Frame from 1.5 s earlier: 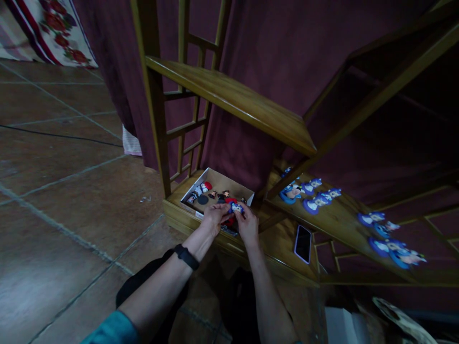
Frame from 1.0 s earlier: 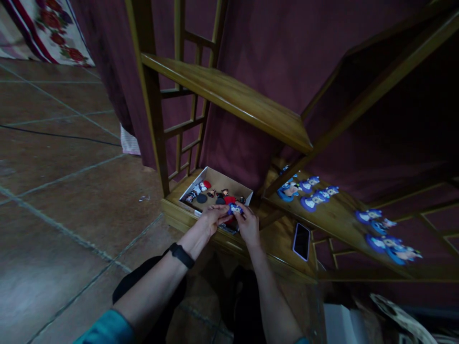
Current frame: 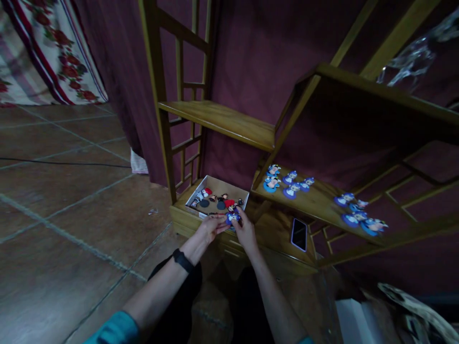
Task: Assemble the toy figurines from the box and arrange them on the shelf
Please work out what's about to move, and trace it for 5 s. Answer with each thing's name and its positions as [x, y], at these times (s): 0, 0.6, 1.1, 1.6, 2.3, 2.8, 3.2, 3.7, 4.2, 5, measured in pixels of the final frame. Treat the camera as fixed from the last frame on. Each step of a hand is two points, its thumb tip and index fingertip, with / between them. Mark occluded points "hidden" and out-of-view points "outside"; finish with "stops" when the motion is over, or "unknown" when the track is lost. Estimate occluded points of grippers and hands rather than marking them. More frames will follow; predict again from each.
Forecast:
blue and white figurine on purple base: [232, 218] [239, 249] [242, 249] [243, 250] [242, 252] [243, 255] [241, 261] [243, 250] stops
left hand: [227, 218]/[227, 217] [239, 254]/[238, 246] [242, 257]/[239, 250] [241, 255]/[241, 250] [241, 258]/[240, 246] [241, 260]/[241, 249] [239, 266]/[235, 262] [242, 260]/[241, 250] [240, 253]/[243, 251] [240, 253]/[242, 249]
right hand: [235, 221]/[236, 209] [243, 254]/[242, 242] [247, 253]/[245, 249] [249, 255]/[246, 252] [244, 258]/[245, 249] [243, 262]/[245, 253] [244, 268]/[244, 261] [247, 256]/[244, 251] [246, 254]/[244, 252] [250, 253]/[246, 252]

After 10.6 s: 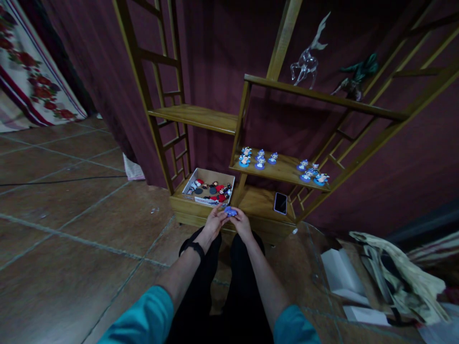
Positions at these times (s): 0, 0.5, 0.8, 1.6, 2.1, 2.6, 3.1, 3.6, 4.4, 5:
left hand: [228, 214]/[225, 206] [228, 214]/[227, 212] [227, 214]/[224, 212] [227, 213]/[227, 211] [228, 211]/[227, 213] [229, 211]/[230, 215] stops

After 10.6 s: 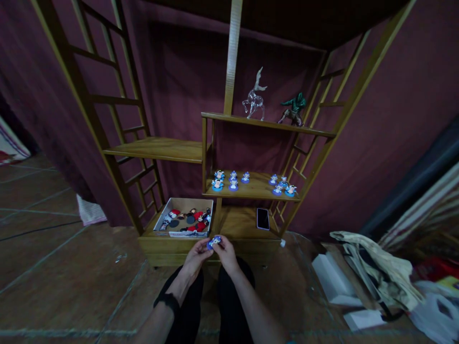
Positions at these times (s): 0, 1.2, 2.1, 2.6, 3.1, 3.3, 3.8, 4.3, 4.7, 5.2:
blue and white figurine on purple base: [214, 242] [227, 231] [254, 184] [249, 184] stops
left hand: [213, 252]/[211, 240] [213, 247]/[214, 239] [209, 245]/[212, 237] [208, 244]/[211, 237] [208, 243]/[212, 237] [208, 244]/[212, 237] [207, 244]/[211, 238] [206, 244]/[210, 238] [206, 245]/[210, 238] [203, 248]/[207, 241]
right hand: [214, 245]/[215, 237] [228, 233]/[229, 224] [254, 185]/[254, 179] [251, 185]/[250, 178] [248, 190]/[249, 181] [247, 191]/[247, 182] [246, 190]/[248, 182] [246, 190]/[248, 182] [246, 190]/[250, 180] [246, 192]/[252, 181]

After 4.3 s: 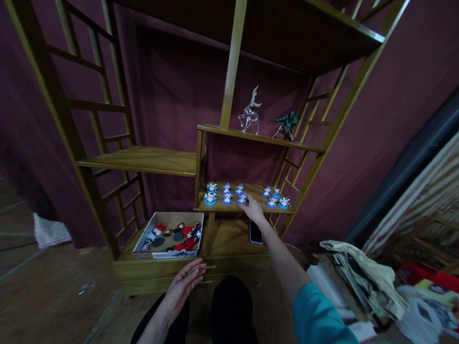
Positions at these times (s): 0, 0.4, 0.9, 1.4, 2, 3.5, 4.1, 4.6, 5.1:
round purple figurine base: hidden hidden hidden hidden hidden [176, 219] [151, 226] [138, 226] [147, 231]
small white and blue figurine without base: hidden hidden hidden hidden hidden hidden hidden [185, 229] [195, 255]
left hand: [199, 269]/[202, 260] [198, 269]/[203, 260] [194, 273]/[199, 264] [161, 261]/[157, 258] [147, 234]/[142, 229] [156, 224]/[157, 222] [151, 227]/[150, 222] [138, 228]/[136, 224] [149, 232]/[146, 228]
right hand: [241, 204]/[243, 195] [242, 204]/[245, 193] [242, 206]/[247, 194] [200, 262]/[193, 259] [190, 237]/[187, 233] [175, 221]/[177, 216] [182, 233]/[188, 234] [185, 231]/[185, 229] [197, 253]/[196, 251]

